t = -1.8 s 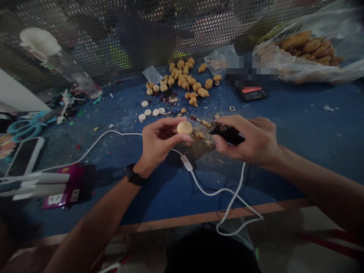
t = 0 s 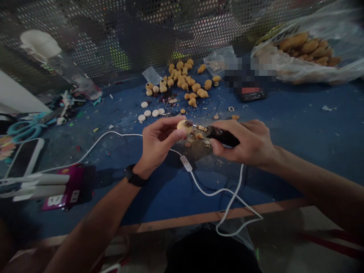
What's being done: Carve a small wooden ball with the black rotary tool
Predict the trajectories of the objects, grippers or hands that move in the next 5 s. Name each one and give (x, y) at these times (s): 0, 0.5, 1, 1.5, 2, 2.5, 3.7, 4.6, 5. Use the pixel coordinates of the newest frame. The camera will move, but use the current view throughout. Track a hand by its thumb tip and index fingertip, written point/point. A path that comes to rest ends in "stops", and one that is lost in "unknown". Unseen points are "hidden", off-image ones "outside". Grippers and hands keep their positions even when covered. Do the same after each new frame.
left hand: (186, 132)/(184, 120) (187, 131)/(184, 121) (187, 133)/(182, 122) (188, 134)/(182, 125) (188, 135)/(181, 123) (189, 135)/(180, 123) (190, 136)/(185, 119) (190, 137)/(184, 122) (192, 139)/(184, 125)

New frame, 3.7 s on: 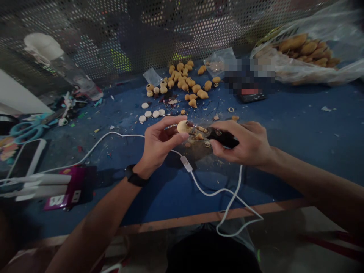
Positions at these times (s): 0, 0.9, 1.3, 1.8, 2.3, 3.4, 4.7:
left hand: (190, 136)/(186, 120) (191, 137)/(185, 123) (193, 140)/(185, 126) (193, 140)/(186, 128) (193, 142)/(185, 126) (190, 140)/(183, 127) (195, 139)/(186, 126)

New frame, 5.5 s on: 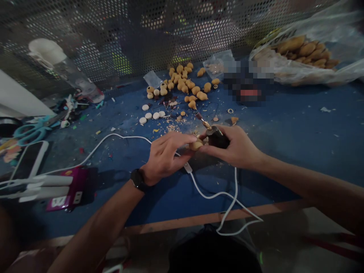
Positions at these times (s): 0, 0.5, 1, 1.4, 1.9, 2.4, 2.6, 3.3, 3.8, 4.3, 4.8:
small pale wooden ball: (196, 144) (197, 147) (199, 147) (200, 147) (193, 143) (197, 148) (195, 147) (200, 152) (201, 153) (201, 150) (186, 135)
black rotary tool with white cord: (217, 137) (218, 139) (219, 139) (220, 138) (223, 143) (217, 138) (217, 139) (216, 144) (217, 142) (216, 140) (218, 146)
left hand: (197, 149)/(196, 141) (198, 154)/(196, 142) (205, 156)/(198, 138) (205, 154)/(204, 142) (205, 156)/(194, 142) (205, 154)/(197, 144) (206, 156)/(196, 144) (208, 158)/(200, 149) (205, 155)/(202, 149) (203, 155)/(202, 146) (191, 140)/(185, 130)
right hand: (196, 148)/(203, 144) (199, 150)/(196, 145) (200, 154)/(196, 140) (201, 155)/(201, 146) (214, 134)/(210, 146) (197, 153)/(204, 145) (199, 149)/(200, 145) (200, 159)/(202, 152) (200, 160)/(202, 152) (199, 156)/(201, 146) (205, 135)/(197, 141)

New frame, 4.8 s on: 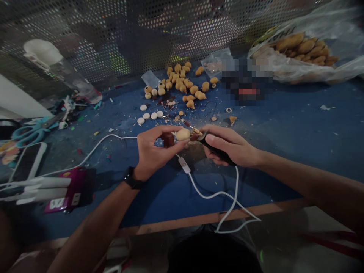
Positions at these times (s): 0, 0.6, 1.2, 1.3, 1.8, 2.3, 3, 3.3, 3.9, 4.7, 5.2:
right hand: (202, 135)/(194, 142) (198, 137)/(198, 142) (194, 142)/(197, 145) (194, 142)/(197, 145) (193, 147)/(197, 148) (192, 149)/(196, 149) stops

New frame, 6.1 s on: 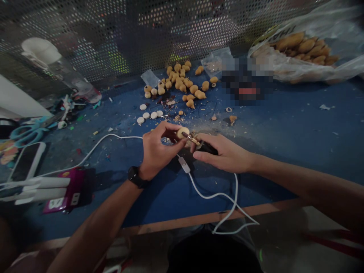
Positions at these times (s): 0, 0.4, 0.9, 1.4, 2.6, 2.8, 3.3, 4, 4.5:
small pale wooden ball: (183, 133) (182, 134) (183, 134) (183, 133) (184, 134) (184, 134) (184, 134) (184, 134) (193, 143)
black rotary tool with white cord: (213, 151) (214, 148) (214, 149) (214, 149) (214, 150) (213, 150) (214, 147) (213, 150) (214, 138)
left hand: (186, 137)/(181, 133) (185, 137)/(181, 132) (184, 137)/(182, 132) (186, 137)/(182, 132) (186, 138)/(182, 133) (186, 137)/(182, 133) (187, 138)/(182, 133) (187, 138)/(182, 132) (191, 145)/(192, 141)
right hand: (191, 152)/(194, 152) (192, 150)/(194, 151) (192, 152)/(193, 152) (192, 152)/(193, 152) (192, 152)/(194, 152) (192, 153)/(193, 152) (193, 149)/(196, 149) (193, 154)/(195, 153) (193, 146)/(202, 140)

